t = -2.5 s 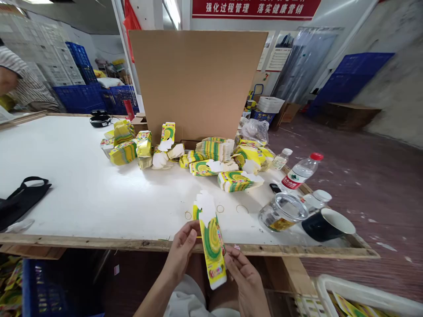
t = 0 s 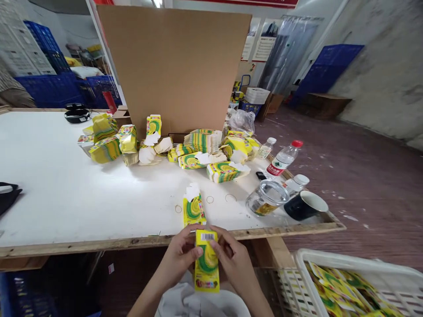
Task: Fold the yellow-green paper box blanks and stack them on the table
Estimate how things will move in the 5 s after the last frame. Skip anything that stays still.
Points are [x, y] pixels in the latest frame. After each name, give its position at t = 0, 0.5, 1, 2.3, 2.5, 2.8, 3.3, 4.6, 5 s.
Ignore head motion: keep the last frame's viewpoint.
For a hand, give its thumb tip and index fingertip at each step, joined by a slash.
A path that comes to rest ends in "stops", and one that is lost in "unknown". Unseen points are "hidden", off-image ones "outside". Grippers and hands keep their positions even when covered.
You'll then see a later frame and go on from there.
yellow-green paper box blank: [194, 207] [194, 207] [192, 205] [199, 232] [201, 240] [204, 262] [202, 257] hidden hidden
yellow-green paper box blank: hidden hidden hidden hidden hidden [192, 206] [192, 206] [195, 209] [197, 225]
left hand: [208, 248]/[208, 229] [198, 234]/[203, 217] [195, 235]/[200, 217] [194, 227]/[191, 216] [195, 235]/[190, 215] [201, 258]/[199, 228] [202, 251]/[203, 228] [199, 231]/[199, 212] [192, 222]/[204, 220]
right hand: [209, 240]/[206, 228] [235, 229]/[235, 223] [205, 221]/[203, 219] [201, 237]/[202, 241] [207, 237]/[208, 222] [213, 236]/[212, 244] [206, 241]/[204, 229] [205, 211]/[209, 215] [207, 231]/[206, 229]

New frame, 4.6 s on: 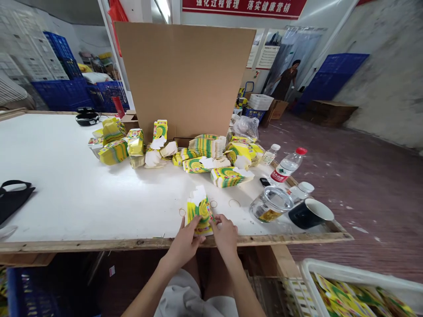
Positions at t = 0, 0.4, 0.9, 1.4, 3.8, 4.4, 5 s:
yellow-green paper box blank: [199, 212] [202, 228] [206, 235] [212, 264] hidden hidden hidden
yellow-green paper box blank: hidden hidden hidden [197, 211] [217, 220] [213, 242] [211, 263]
left hand: [203, 235]/[203, 215] [197, 225]/[208, 223] [204, 232]/[197, 213] [210, 258]/[209, 228] [201, 226]/[201, 214] [209, 229]/[214, 228] [210, 258]/[207, 235]
right hand: [209, 215]/[212, 219] [211, 234]/[210, 232] [211, 240]/[213, 232] [223, 237]/[222, 239] [225, 230]/[227, 226] [214, 244]/[214, 243] [220, 240]/[218, 244]

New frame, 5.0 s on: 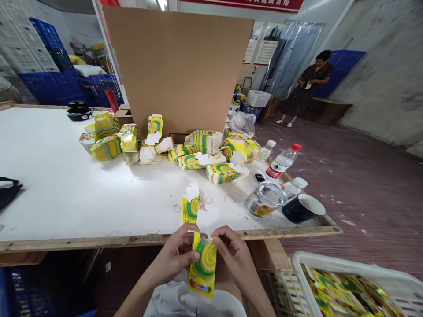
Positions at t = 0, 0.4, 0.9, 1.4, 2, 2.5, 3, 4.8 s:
yellow-green paper box blank: [204, 259] [201, 248] [203, 251] hidden hidden hidden hidden hidden
yellow-green paper box blank: [191, 206] [191, 206] [191, 206] [191, 206] [196, 211] [196, 225] [198, 228] hidden
left hand: [203, 254]/[201, 232] [203, 243]/[204, 226] [206, 246]/[205, 224] [199, 231]/[203, 217] [187, 217]/[186, 207] [193, 221]/[200, 217] [196, 224]/[189, 208] [199, 227]/[201, 212]
right hand: [214, 236]/[211, 240] [216, 235]/[210, 230] [208, 239]/[208, 225] [271, 240]/[280, 233] [207, 214]/[207, 217] [203, 227]/[202, 226] [200, 230]/[204, 235] unknown

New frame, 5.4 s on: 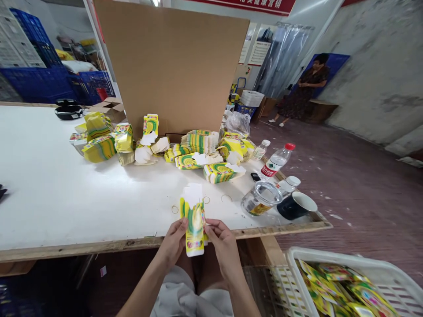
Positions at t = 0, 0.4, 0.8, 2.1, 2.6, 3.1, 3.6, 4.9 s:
yellow-green paper box blank: [195, 223] [199, 232] [198, 234] [204, 256] [230, 256] hidden hidden hidden
yellow-green paper box blank: hidden hidden hidden [189, 209] [189, 209] [190, 207] [195, 217] [215, 273]
left hand: [188, 219]/[197, 216] [199, 231]/[203, 223] [196, 226]/[193, 221] [207, 249]/[207, 227] [209, 243]/[208, 221] [192, 231]/[193, 215] [184, 220]/[184, 212] [209, 265]/[207, 243]
right hand: [207, 223]/[206, 221] [202, 235]/[203, 234] [201, 237]/[204, 241] [208, 243]/[208, 229] [245, 244]/[244, 237] [203, 217]/[203, 215] [205, 219]/[205, 217] [220, 244]/[217, 245]

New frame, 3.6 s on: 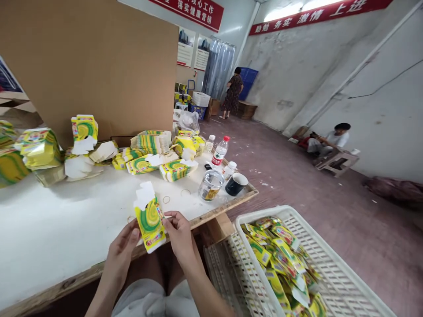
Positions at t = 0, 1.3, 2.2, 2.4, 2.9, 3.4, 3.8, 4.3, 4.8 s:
yellow-green paper box blank: [150, 220] [168, 267] [169, 261] [168, 260] [180, 259] hidden hidden hidden hidden
stack of yellow-green box blanks: [144, 216] [144, 216] [144, 216] [144, 216] [144, 216] [145, 216] [135, 218] [128, 219] [129, 246]
left hand: [139, 227]/[141, 218] [164, 261]/[163, 241] [168, 254]/[168, 236] [168, 252]/[166, 236] [175, 249]/[172, 232] [145, 219]/[137, 210] [142, 215]/[140, 213] [136, 217]/[131, 215] [132, 244]/[137, 236]
right hand: [162, 218]/[163, 216] [176, 237]/[174, 239] [175, 243]/[174, 233] [173, 246]/[172, 232] [192, 234]/[190, 231] [155, 208]/[157, 204] [144, 210]/[145, 209] [148, 225]/[152, 237] [175, 205]/[181, 216]

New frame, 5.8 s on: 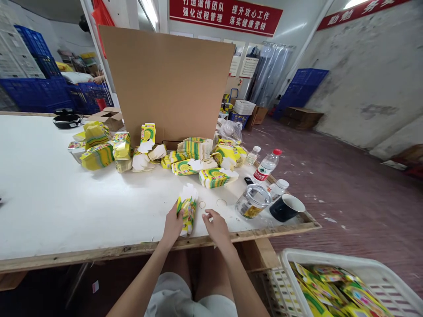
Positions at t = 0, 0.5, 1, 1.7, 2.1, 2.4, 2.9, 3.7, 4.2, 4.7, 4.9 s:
stack of yellow-green box blanks: [187, 211] [179, 210] stops
yellow-green paper box blank: hidden [185, 230] [186, 239] [189, 238] [192, 241] [198, 241] [201, 258] [199, 254] [202, 259] [315, 267] hidden
left hand: [186, 210]/[184, 201] [185, 217]/[186, 220] [181, 223]/[194, 224] [189, 234]/[193, 230] [190, 233]/[192, 238] [191, 238]/[188, 218] [194, 255]/[196, 233] [196, 248]/[199, 227] [199, 248]/[199, 226] [185, 222]/[178, 205] [170, 217]/[167, 205]
right hand: [203, 212]/[204, 210] [188, 224]/[183, 209] [194, 230]/[191, 214] [193, 233]/[196, 219] [195, 234]/[196, 242] [205, 234]/[206, 221] [211, 242]/[204, 231] [205, 243]/[203, 226] [208, 237]/[204, 228] [295, 252]/[298, 239] [277, 251]/[277, 243]

